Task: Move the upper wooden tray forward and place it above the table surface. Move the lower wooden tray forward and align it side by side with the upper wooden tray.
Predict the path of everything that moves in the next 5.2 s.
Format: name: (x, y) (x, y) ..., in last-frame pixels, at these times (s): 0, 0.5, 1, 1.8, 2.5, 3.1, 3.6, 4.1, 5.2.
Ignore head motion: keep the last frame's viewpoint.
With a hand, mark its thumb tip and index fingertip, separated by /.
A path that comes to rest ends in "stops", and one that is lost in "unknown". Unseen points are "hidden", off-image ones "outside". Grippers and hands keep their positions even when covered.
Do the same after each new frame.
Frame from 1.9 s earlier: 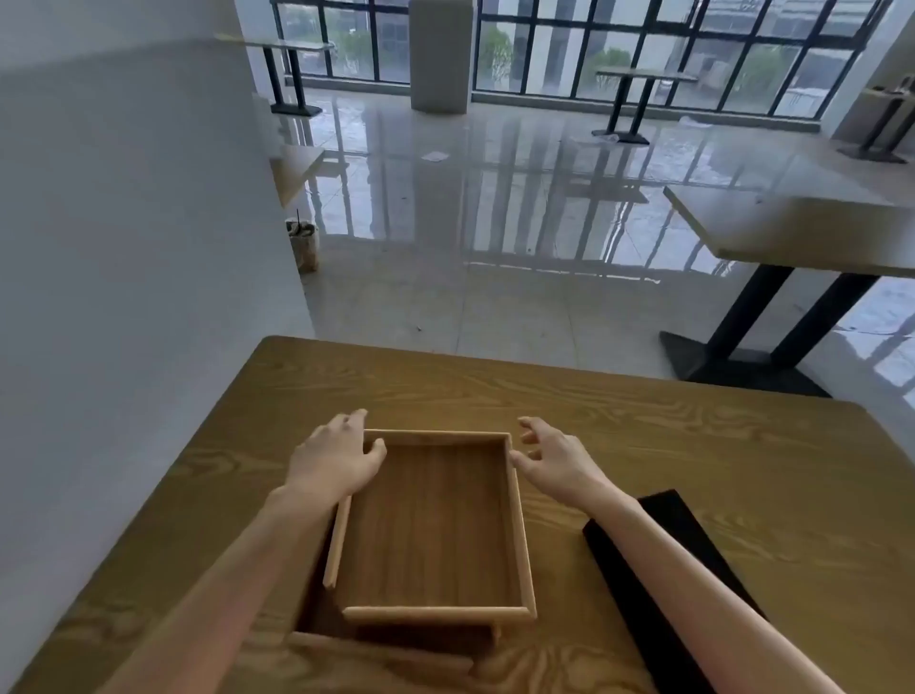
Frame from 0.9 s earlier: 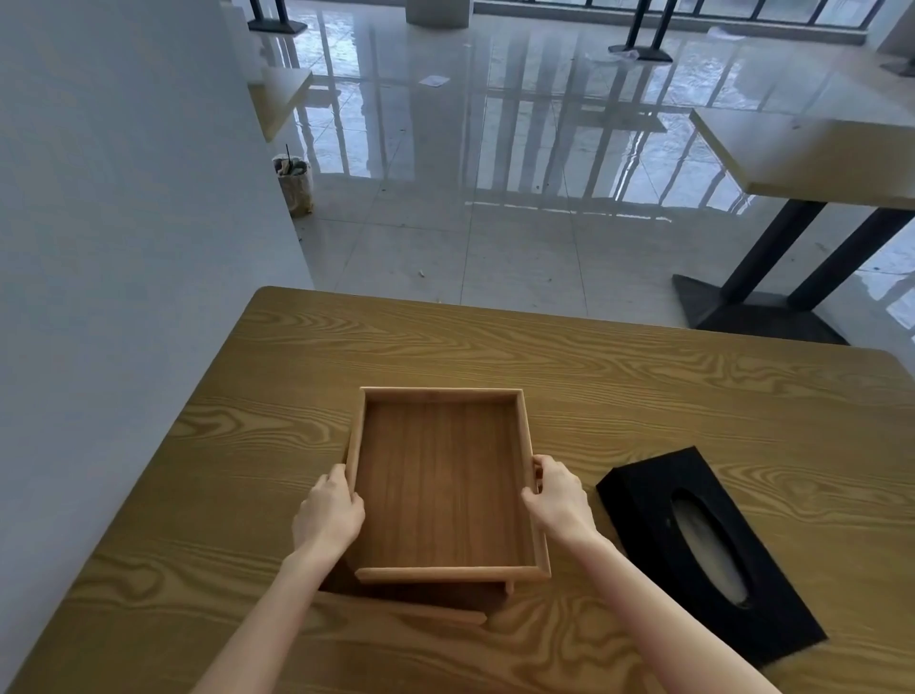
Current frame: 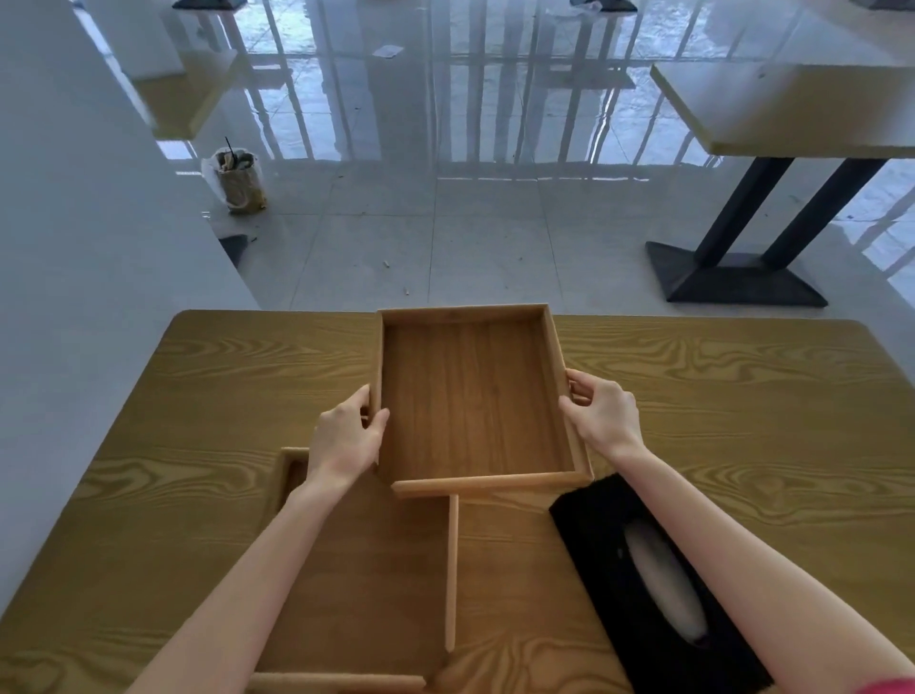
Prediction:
square wooden tray: (475, 398) (547, 365) (559, 367) stops
square wooden tray: (360, 565) (360, 565) (360, 565) (360, 565) (360, 565) (360, 565) (375, 542) (380, 490) (403, 378)
left hand: (390, 401)/(369, 374) (470, 365)/(452, 348) (490, 368)/(474, 350) (487, 361)/(475, 343) (400, 456)/(389, 418) (291, 580)/(255, 525) (251, 593)/(241, 547) (261, 533)/(254, 493) (321, 386)/(314, 362)
right hand: (564, 395)/(571, 365) (620, 365)/(622, 346) (629, 370)/(633, 353) (610, 384)/(625, 347) (508, 464)/(521, 411) (432, 582)/(450, 514) (445, 584)/(458, 549) (455, 505)/(464, 482) (469, 378)/(473, 352)

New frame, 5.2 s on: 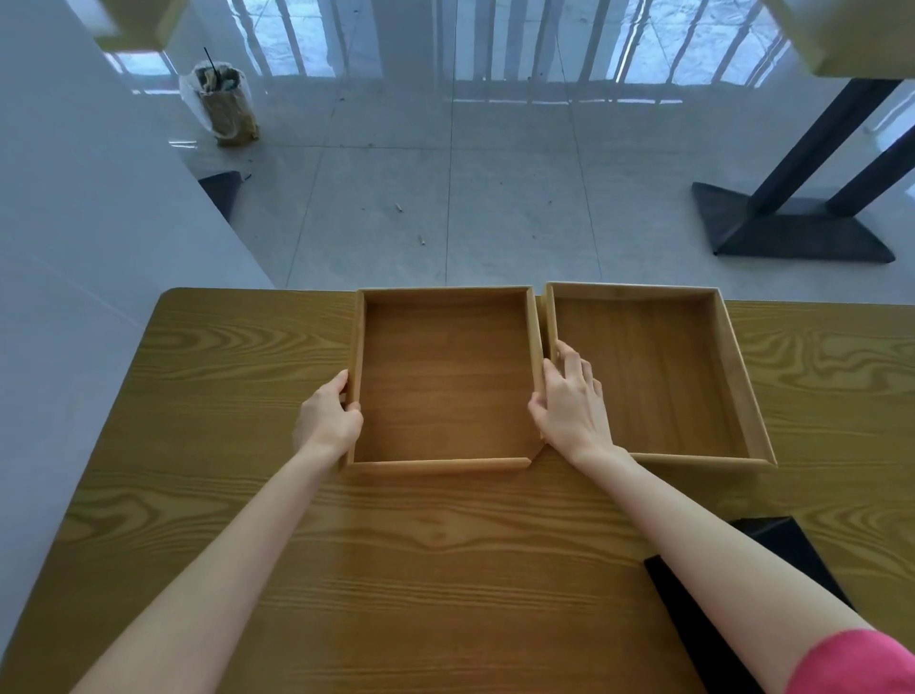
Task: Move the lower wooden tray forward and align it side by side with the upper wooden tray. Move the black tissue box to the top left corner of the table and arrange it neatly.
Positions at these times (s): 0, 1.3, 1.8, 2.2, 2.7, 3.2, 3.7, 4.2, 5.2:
black tissue box: (758, 615) (758, 615) (758, 615) (758, 615) (758, 615) (758, 615) (754, 629) (694, 627) (609, 614)
left hand: (352, 400)/(339, 364) (359, 379)/(347, 344) (365, 384)/(349, 347) (402, 398)/(380, 341) (491, 511)/(463, 421) (704, 631)/(659, 522) (769, 659)/(709, 547) (706, 632)/(638, 540) (584, 669)/(527, 608)
right hand: (539, 392)/(542, 356) (541, 382)/(554, 340) (535, 386)/(555, 339) (529, 408)/(550, 345) (607, 517)/(631, 433) (780, 635)/(816, 545) (843, 658)/(852, 579) (757, 653)/(744, 565) outside/(790, 623)

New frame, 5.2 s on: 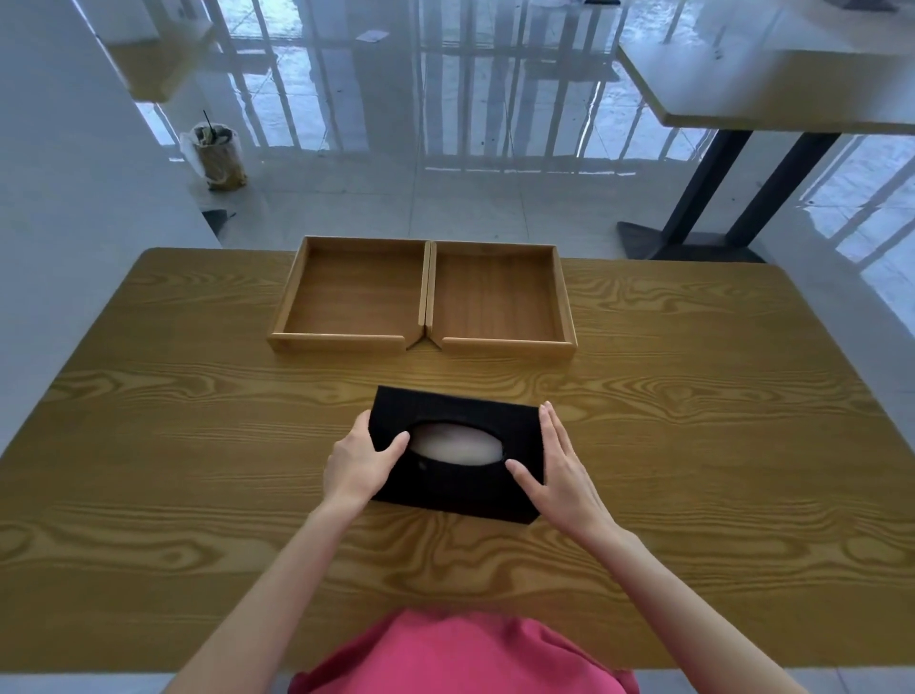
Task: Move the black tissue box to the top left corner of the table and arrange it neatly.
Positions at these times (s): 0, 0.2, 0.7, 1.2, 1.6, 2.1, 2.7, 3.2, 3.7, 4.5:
black tissue box: (457, 451) (455, 451) (447, 450) (357, 415) (264, 387) (201, 341) (216, 299) (216, 296) (223, 298) (201, 270)
left hand: (404, 429)/(377, 409) (399, 446)/(376, 420) (381, 457)/(372, 429) (253, 426)/(249, 400) (134, 392)/(144, 373) (71, 334)/(79, 330) (116, 283)/(110, 277) (129, 280)/(110, 261) (164, 329)/(160, 277) (146, 276)/(143, 242)
right hand: (507, 459)/(542, 402) (506, 470)/(539, 422) (497, 464)/(524, 428) (383, 412)/(413, 375) (262, 378)/(298, 341) (185, 321)/(224, 294) (208, 272)/(246, 256) (206, 280)/(246, 250) (209, 305)/(207, 249) (194, 282)/(195, 233)

